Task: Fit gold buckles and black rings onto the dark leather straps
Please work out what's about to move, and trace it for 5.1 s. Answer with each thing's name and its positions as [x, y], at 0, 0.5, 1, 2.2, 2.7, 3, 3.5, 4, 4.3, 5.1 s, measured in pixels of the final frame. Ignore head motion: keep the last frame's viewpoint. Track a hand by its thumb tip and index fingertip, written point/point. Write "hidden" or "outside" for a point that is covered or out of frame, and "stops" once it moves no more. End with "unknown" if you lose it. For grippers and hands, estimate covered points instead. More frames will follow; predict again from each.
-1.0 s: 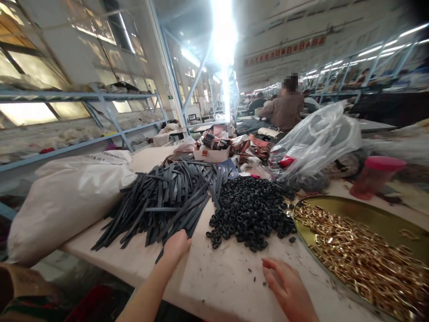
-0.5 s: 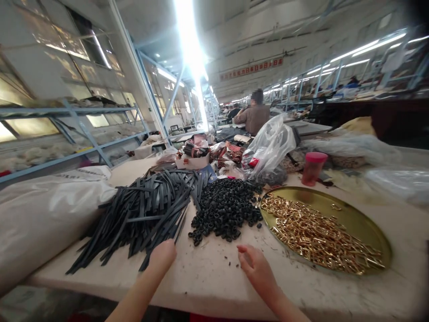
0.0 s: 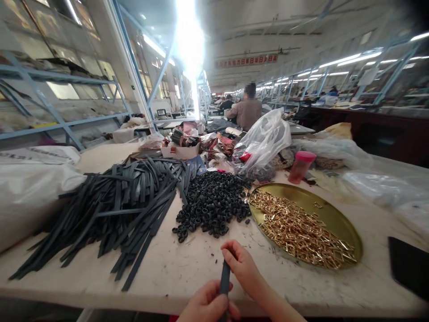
dark leather strap: [225, 279] [219, 265] [231, 267] [235, 285] [237, 274] [240, 261] [239, 263] [231, 270] [226, 272] [234, 276]
gold buckle: hidden hidden hidden hidden hidden hidden hidden [239, 272] [236, 280] [242, 284]
black ring: hidden hidden [245, 250] [242, 273] [242, 266] hidden hidden hidden hidden hidden
left hand: [234, 291]/[234, 287] [224, 265]/[227, 264] [231, 272]/[236, 281] [227, 281]/[230, 287] unknown
right hand: [227, 245]/[224, 249] [246, 223]/[246, 226] [245, 244]/[249, 253] [240, 276]/[241, 271] [244, 261]/[243, 265] [236, 265]/[236, 269] [278, 236]/[278, 242] [238, 277]/[242, 277] [247, 294]/[238, 269] [241, 295]/[234, 266]

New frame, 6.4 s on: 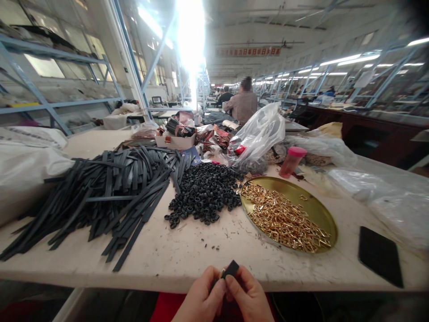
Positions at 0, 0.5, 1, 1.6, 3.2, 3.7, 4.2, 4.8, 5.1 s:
dark leather strap: [231, 271] [232, 270] [237, 278] [227, 243] [221, 258] [220, 263] [218, 269] [224, 294] [229, 306]
gold buckle: [223, 272] [223, 274] [224, 282] [218, 247] [221, 261] [228, 257] [235, 254] [237, 284] [243, 302]
left hand: [227, 281]/[225, 291] [229, 276]/[228, 289] [233, 287]/[225, 298] [224, 251]/[217, 259] [221, 265]/[225, 261] unknown
right hand: [228, 277]/[225, 278] [231, 268]/[231, 279] [229, 283]/[233, 288] [219, 244]/[224, 250] [227, 249]/[226, 251] unknown

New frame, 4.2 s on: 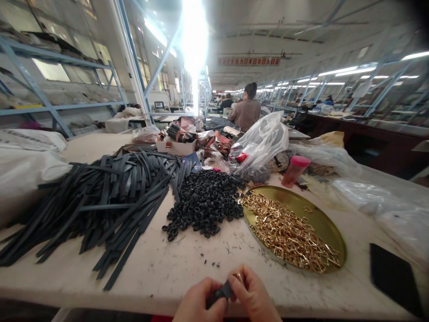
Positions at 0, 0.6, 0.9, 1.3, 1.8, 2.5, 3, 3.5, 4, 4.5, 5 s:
dark leather strap: [220, 294] outside outside outside [225, 319] [219, 296] [217, 290] [223, 300] [220, 299] [212, 281] [208, 273]
dark leather strap: hidden hidden hidden hidden hidden [155, 208] [155, 208] [155, 208] [155, 208] [155, 208] [150, 215]
gold buckle: [238, 276] [241, 313] outside outside [244, 311] [238, 297] [237, 291] [242, 295] [240, 296] [231, 279] hidden
black ring: [220, 293] hidden hidden hidden hidden hidden hidden hidden hidden hidden [224, 268]
left hand: [226, 305]/[227, 301] outside/[240, 319] outside outside [226, 319]/outside [218, 304]/[218, 314] [215, 295]/[217, 307] [223, 301]/[222, 315] [219, 301]/[220, 315] [217, 285]/[214, 291] [145, 235]/[141, 232]
right hand: [229, 279]/[236, 289] [233, 313]/outside outside outside [231, 308]/[225, 314] [225, 293]/[219, 291] [224, 285]/[218, 288] [228, 289]/[224, 297] [228, 290]/[220, 289] [221, 277]/[218, 280] [228, 263]/[227, 259]

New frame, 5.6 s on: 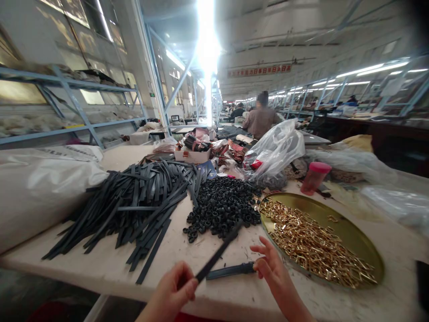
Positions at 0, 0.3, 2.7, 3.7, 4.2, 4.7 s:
dark leather strap: [217, 256] [237, 273] [254, 246] [247, 274] [240, 264] [243, 266]
gold buckle: hidden hidden hidden [254, 285] [251, 283] [251, 266]
left hand: [196, 280]/[189, 287] [240, 287]/[242, 284] [253, 270]/[251, 282] [254, 284]/[250, 292] [246, 283]/[246, 286] [241, 286]/[244, 297]
right hand: [261, 257]/[260, 241] [239, 253]/[235, 255] [285, 241]/[283, 244] [256, 291]/[259, 296] [245, 282]/[253, 290] [254, 266]/[254, 270]

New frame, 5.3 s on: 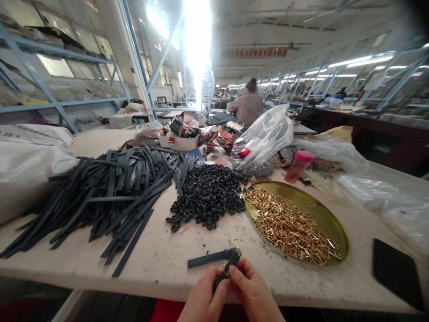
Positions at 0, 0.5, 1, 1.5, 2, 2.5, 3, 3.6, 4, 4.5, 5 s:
dark leather strap: [228, 267] [232, 281] [235, 278] [239, 284] [230, 267] [223, 254] [217, 243] [219, 250] [219, 252] [219, 288] [221, 308]
gold buckle: [225, 267] [224, 282] [224, 283] [224, 290] hidden hidden hidden hidden hidden [225, 277] [235, 292]
black ring: hidden hidden hidden hidden hidden hidden [223, 235] [227, 251] [226, 255] [227, 265] [228, 276]
black ring: hidden hidden hidden hidden hidden hidden [223, 231] [201, 231] stops
left hand: [227, 281]/[228, 289] [230, 286]/[226, 298] [231, 285]/[226, 300] [232, 295]/[221, 308] unknown
right hand: [231, 269]/[230, 267] [231, 277]/[230, 287] [230, 278]/[230, 284] [229, 289]/[235, 294] [253, 211]/[251, 215] [244, 210]/[242, 212] [225, 233]/[225, 240] [228, 245]/[227, 244] [226, 247]/[224, 250] [238, 273]/[229, 275] [238, 302]/[238, 303]

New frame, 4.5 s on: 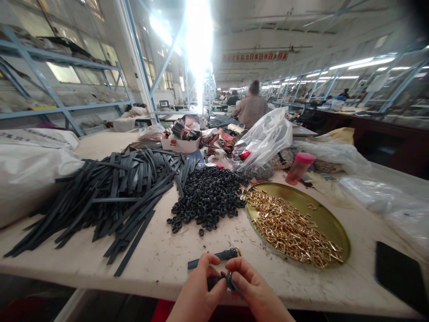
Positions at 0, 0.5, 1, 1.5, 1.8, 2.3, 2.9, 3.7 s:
dark leather strap: [216, 283] [218, 299] [224, 284] [230, 306] [229, 321] [216, 247] [205, 241] [205, 241]
dark leather strap: [135, 243] [135, 243] [135, 243] [135, 243] [135, 243] [135, 243] [152, 224] [201, 256]
gold buckle: [225, 276] [234, 289] [247, 285] [251, 315] [253, 315] [233, 247] [232, 245] [231, 243]
black ring: [227, 265] [228, 275] [230, 287] [232, 306] [234, 319] [229, 276] [226, 243] [226, 243]
left hand: [225, 279]/[220, 267] [227, 298]/[224, 300] [229, 297]/[228, 294] outside/[233, 311] outside/[236, 306] [214, 251]/[216, 237] [151, 229]/[149, 232] [203, 252]/[196, 256]
right hand: [236, 272]/[228, 274] [236, 299]/[236, 301] [229, 280]/[232, 279] [237, 312]/[236, 318] [238, 309]/[228, 304] [222, 245]/[221, 250] [227, 228]/[224, 229] [224, 221]/[221, 220]

